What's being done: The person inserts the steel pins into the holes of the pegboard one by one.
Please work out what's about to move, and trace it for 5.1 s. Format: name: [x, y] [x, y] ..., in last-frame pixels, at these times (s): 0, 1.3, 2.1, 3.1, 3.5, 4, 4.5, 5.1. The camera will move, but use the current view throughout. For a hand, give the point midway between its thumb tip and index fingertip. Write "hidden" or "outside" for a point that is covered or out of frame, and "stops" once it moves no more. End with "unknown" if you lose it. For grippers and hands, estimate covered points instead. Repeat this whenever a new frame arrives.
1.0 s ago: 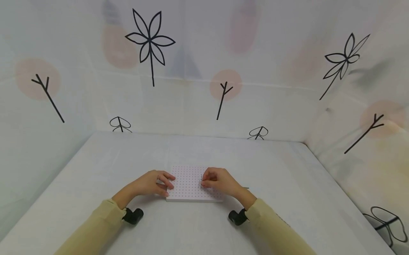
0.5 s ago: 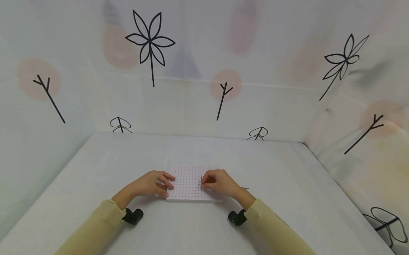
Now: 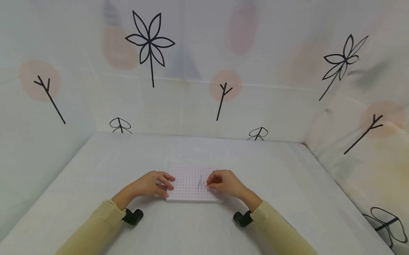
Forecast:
thin steel pin: hidden hidden hidden [236, 190] [236, 188] [236, 183] [233, 181] [226, 179]
right hand: [214, 187] [229, 188] [239, 187] [243, 190] [242, 190] [242, 185] [238, 183] [231, 181]

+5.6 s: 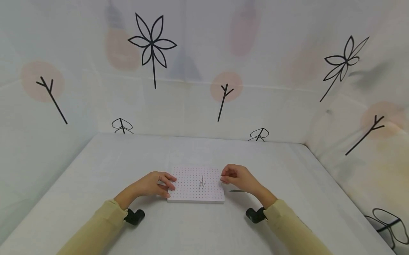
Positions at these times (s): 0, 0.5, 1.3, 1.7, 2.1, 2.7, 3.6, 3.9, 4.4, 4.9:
thin steel pin: [222, 178] [216, 177] [208, 180] stops
right hand: [227, 179] [222, 179] [214, 181] [213, 182] [213, 184] [221, 185] [230, 187] [234, 187] [240, 188] [245, 189]

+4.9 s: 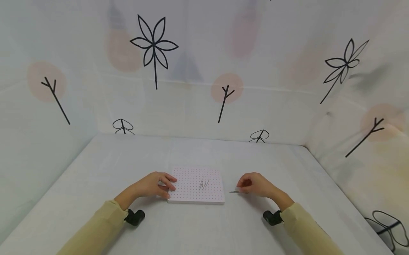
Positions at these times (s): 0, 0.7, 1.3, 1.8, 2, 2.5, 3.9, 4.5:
thin steel pin: hidden [238, 192] [238, 190] [236, 183] [234, 181] [227, 179] [210, 182] [207, 185]
right hand: [245, 190] [245, 193] [245, 192] [241, 184] [239, 183] [233, 181] [215, 186] [212, 188]

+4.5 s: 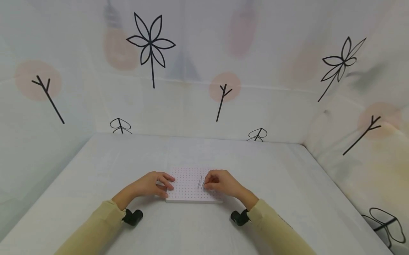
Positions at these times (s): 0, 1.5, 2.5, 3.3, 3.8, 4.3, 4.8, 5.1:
thin steel pin: hidden hidden hidden [236, 192] [234, 189] [231, 182] [225, 178] [221, 178]
right hand: [211, 187] [229, 188] [242, 191] [242, 193] [240, 189] [236, 184] [230, 180] [226, 179]

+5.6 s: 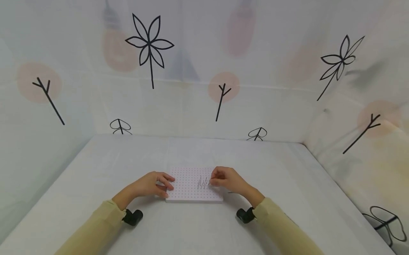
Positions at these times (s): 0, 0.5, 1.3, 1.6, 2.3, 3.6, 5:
thin steel pin: hidden hidden hidden hidden hidden [236, 193] [231, 182]
right hand: [217, 182] [214, 184] [220, 186] [226, 187] [236, 191] [242, 193] [236, 184]

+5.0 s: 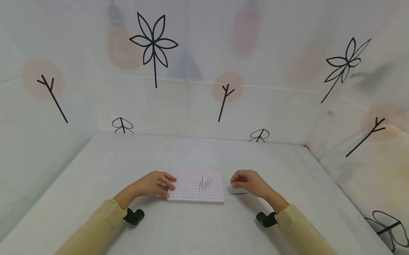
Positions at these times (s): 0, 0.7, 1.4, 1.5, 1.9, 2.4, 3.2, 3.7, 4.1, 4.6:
thin steel pin: [233, 183] [225, 181] [214, 182] [213, 183] [211, 183] stops
right hand: [238, 185] [231, 182] [222, 183] [220, 184] [217, 185] [216, 188] [227, 189] [236, 191] [241, 193] [242, 195]

